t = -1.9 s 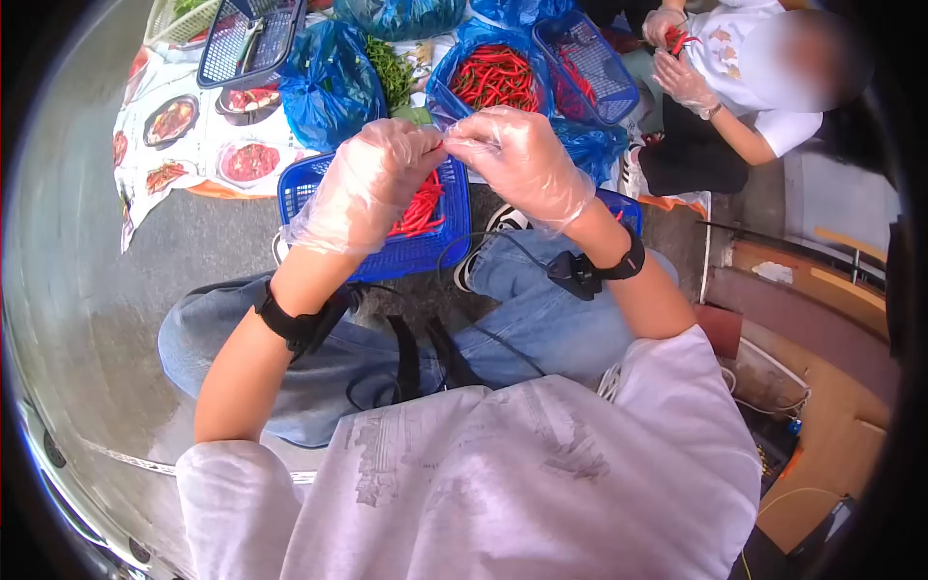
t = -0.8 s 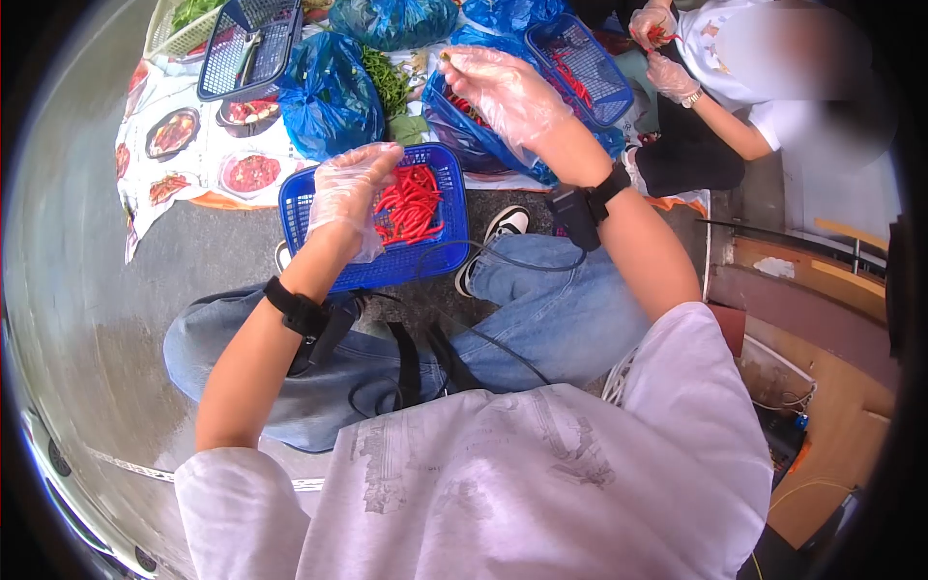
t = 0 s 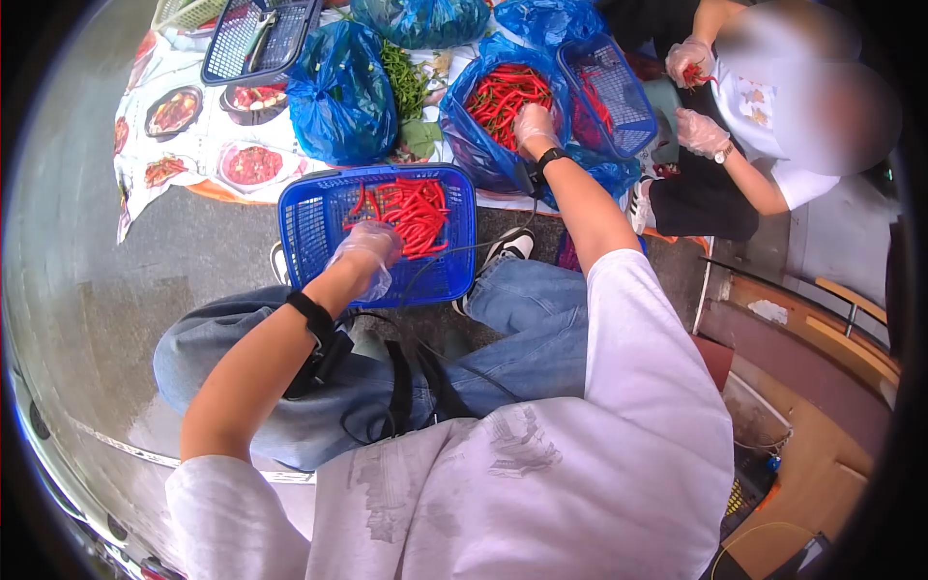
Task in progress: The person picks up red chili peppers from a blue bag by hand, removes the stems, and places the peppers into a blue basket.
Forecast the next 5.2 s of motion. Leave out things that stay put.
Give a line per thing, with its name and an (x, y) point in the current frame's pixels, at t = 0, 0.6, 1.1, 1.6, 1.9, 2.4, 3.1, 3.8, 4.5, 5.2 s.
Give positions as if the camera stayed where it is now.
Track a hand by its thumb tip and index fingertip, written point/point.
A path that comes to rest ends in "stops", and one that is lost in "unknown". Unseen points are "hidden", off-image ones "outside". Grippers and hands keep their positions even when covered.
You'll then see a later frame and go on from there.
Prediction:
red chili pepper: hidden (457, 197) (457, 200) (467, 220) (472, 224) hidden hidden hidden hidden hidden
red chili pepper: hidden hidden hidden hidden hidden hidden hidden (491, 178) (467, 202) (483, 227)
left hand: (401, 238)/(402, 234) (447, 182)/(453, 181) (463, 216)/(459, 202) (455, 233)/(469, 216) (470, 239)/(471, 235) (441, 204)/(441, 194) (403, 244)/(399, 248) (472, 192)/(462, 163) (456, 219)/(457, 213) (471, 244)/(480, 232)
right hand: (514, 117)/(520, 118) (470, 219)/(463, 225) (478, 208)/(480, 200) (478, 222)/(475, 223) (485, 221)/(478, 221) (505, 164)/(493, 151) (514, 126)/(508, 122) (503, 173)/(490, 171) (491, 210)/(484, 191) (492, 226)/(487, 224)

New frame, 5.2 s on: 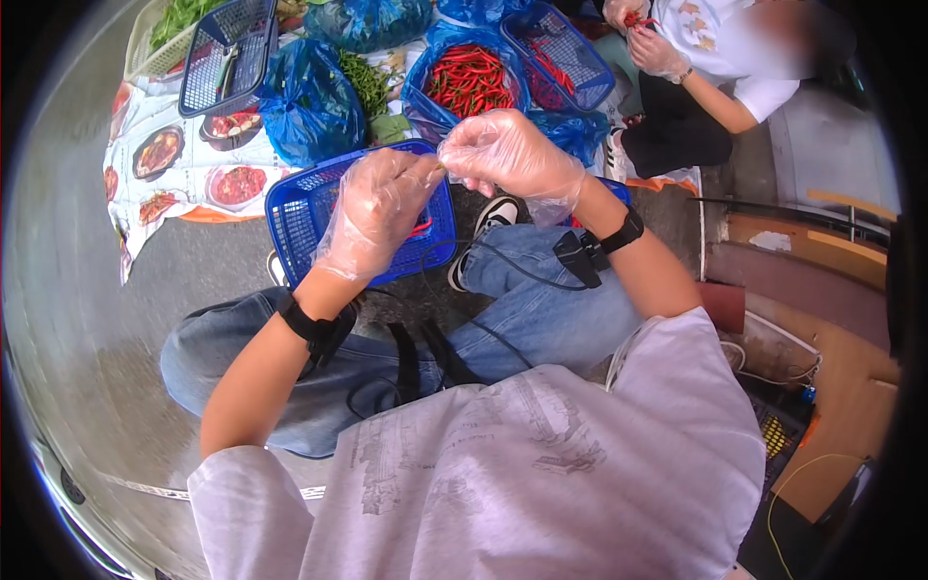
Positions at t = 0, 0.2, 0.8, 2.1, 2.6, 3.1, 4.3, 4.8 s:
left hand: (431, 181)/(436, 167) (431, 172)/(432, 160) (374, 180)/(372, 180) (415, 163)/(419, 140) (425, 176)/(433, 153) (435, 161)/(433, 145) (432, 211)/(426, 213) (443, 147)/(420, 107)
right hand: (447, 163)/(445, 166) (447, 157)/(441, 156) (431, 50)/(433, 49) (464, 150)/(462, 152) (454, 157)/(454, 152) (462, 138)/(449, 145) (461, 90)/(463, 89) (463, 118)/(448, 115)

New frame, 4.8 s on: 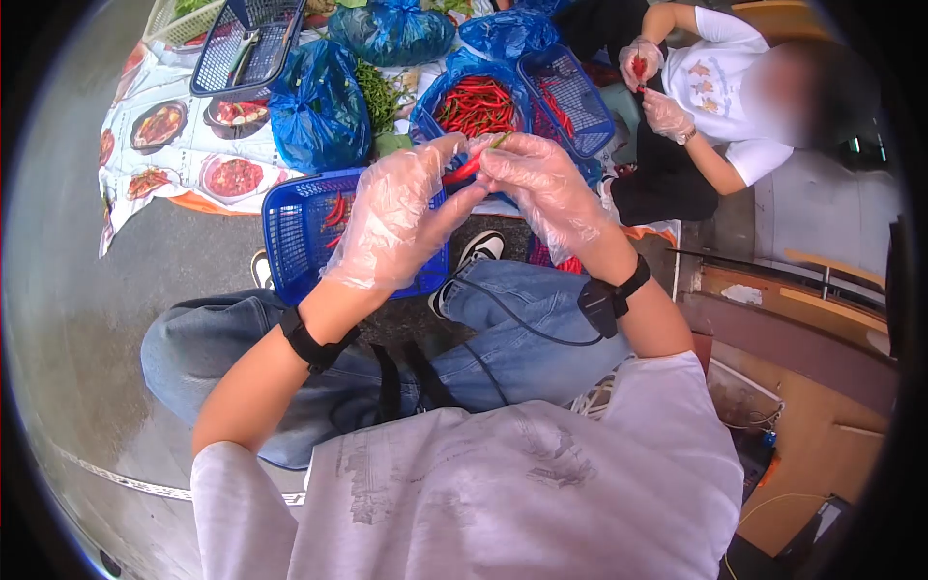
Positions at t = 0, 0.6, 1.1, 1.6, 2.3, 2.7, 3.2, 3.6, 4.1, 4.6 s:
red chili pepper: (464, 170) (464, 197) (464, 204) hidden hidden hidden hidden hidden hidden hidden
red chili pepper: hidden hidden hidden hidden hidden hidden (477, 143) (424, 167) (440, 175) (457, 182)
left hand: (469, 184)/(454, 141) (458, 210)/(449, 203) (456, 222)/(465, 198) (420, 190)/(416, 182) (380, 211)/(377, 215) (348, 152)/(348, 164) (454, 159)/(450, 148) (431, 171)/(421, 165) (440, 186)/(429, 189) (456, 192)/(460, 187)
right hand: (492, 160)/(477, 153) (481, 191)/(476, 192) (481, 198)/(473, 199) (485, 113)/(472, 107) (479, 118)/(476, 114) (474, 108)/(478, 108) (491, 134)/(472, 143) (457, 169)/(458, 135) (465, 178)/(469, 174) (471, 180)/(467, 179)

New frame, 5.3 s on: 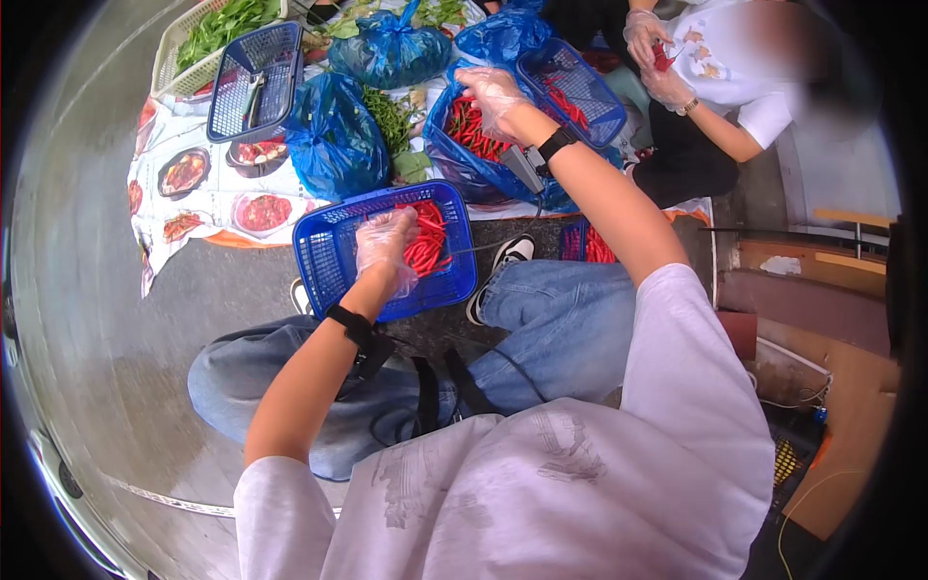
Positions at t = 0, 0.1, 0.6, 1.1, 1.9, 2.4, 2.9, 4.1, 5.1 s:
red chili pepper: hidden hidden hidden hidden (436, 181) (456, 192) (456, 194) hidden hidden
left hand: (416, 215)/(411, 213) (409, 220)/(404, 219) (413, 221)/(389, 223) (394, 155)/(385, 142) (435, 195)/(429, 180) (454, 206)/(455, 187) (453, 212)/(455, 190) (400, 225)/(385, 227) (423, 171)/(403, 136)
right hand: (455, 77)/(454, 75) (488, 86)/(486, 87) (467, 132)/(470, 129) (522, 107)/(527, 115) (464, 180)/(465, 147) (471, 191)/(476, 185) (475, 187)/(469, 191) (473, 124)/(472, 120) (455, 104)/(448, 103)

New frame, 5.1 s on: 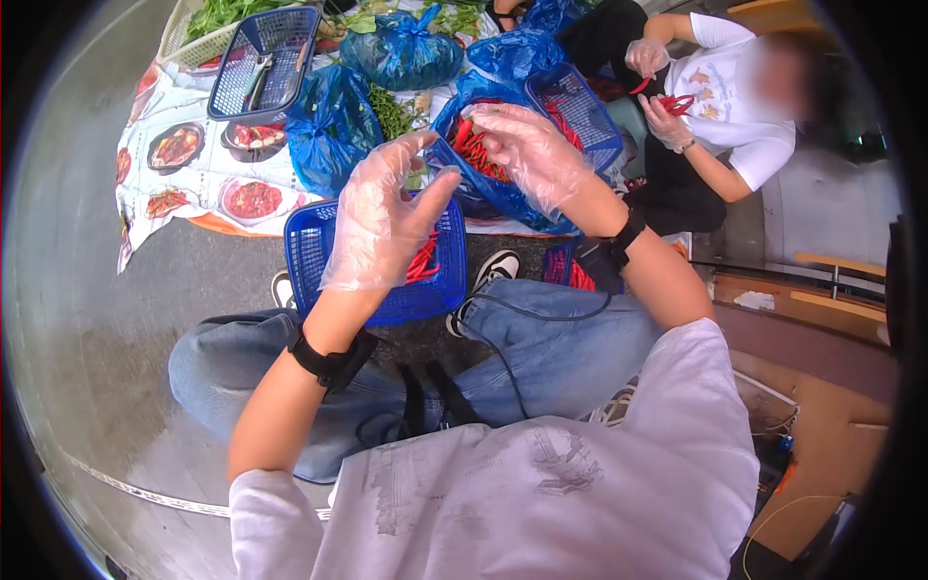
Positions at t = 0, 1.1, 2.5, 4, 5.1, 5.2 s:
red chili pepper: (463, 133) (479, 216) hidden hidden hidden hidden
left hand: (447, 180)/(432, 142) (470, 232)/(478, 214) (401, 239)/(397, 243) (476, 219)/(481, 199) (384, 199)/(380, 201) (387, 216)/(381, 217)
right hand: (483, 118)/(475, 116) (496, 215)/(487, 214) (491, 146)/(492, 142) (504, 204)/(501, 198) (459, 90)/(453, 95) (471, 101)/(471, 107)

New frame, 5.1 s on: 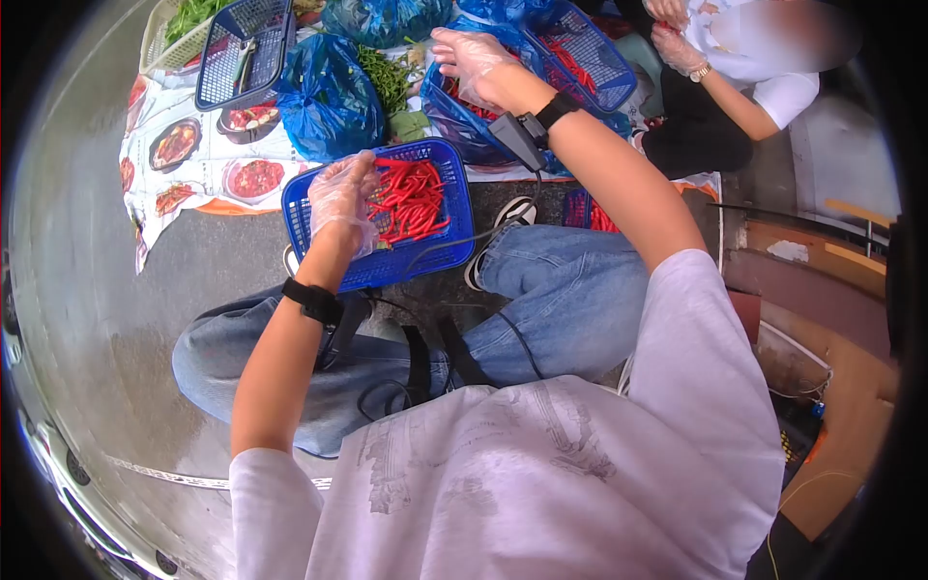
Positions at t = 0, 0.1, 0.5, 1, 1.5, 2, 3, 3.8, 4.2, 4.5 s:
red chili pepper: hidden hidden hidden hidden hidden (467, 88) (440, 136) (433, 132) hidden hidden
left hand: (371, 156)/(368, 158) (379, 173)/(374, 175) (415, 191)/(397, 190) (365, 115)/(356, 123) (378, 121)/(368, 126) (433, 127)/(425, 94) (434, 154)/(435, 135) (423, 147)/(419, 134) (394, 139)/(398, 133) (385, 167)/(384, 171)
right hand: (435, 34)/(432, 41) (456, 45)/(458, 51) (518, 92)/(517, 91) (509, 86)/(507, 86) (504, 87)/(506, 87) (493, 82)/(476, 84) (454, 141)/(457, 138) (464, 136)/(445, 136) (461, 97)/(456, 89) (410, 47)/(411, 47)

